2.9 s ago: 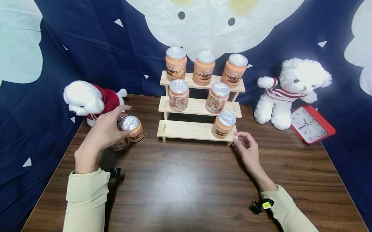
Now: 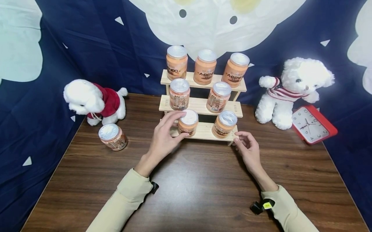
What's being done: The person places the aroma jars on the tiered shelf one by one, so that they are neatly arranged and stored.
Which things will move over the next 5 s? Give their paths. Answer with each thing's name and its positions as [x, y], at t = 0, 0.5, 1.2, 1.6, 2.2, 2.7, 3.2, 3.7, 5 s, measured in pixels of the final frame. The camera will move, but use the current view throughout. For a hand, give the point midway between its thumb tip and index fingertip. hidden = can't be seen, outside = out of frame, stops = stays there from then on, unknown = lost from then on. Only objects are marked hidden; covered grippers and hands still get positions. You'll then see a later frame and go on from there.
orange aroma jar with silver lid: [188, 123] [197, 123] [202, 123] stops
pink patterned aroma jar with silver lid: [113, 137] [113, 137] [113, 137] [113, 137] [113, 137] [113, 137] [113, 137] [113, 138] [140, 127]
left hand: [182, 125] [192, 124] [196, 123] [193, 124] [166, 117] [125, 112] [112, 122] [110, 129] [137, 119]

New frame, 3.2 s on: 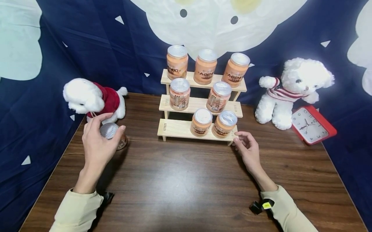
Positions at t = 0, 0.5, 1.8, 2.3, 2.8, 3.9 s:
pink patterned aroma jar with silver lid: [114, 136] [113, 137] [141, 126] [165, 128] [173, 126] [176, 122]
left hand: [111, 121] [110, 129] [137, 119] [164, 121] [172, 119] [165, 121]

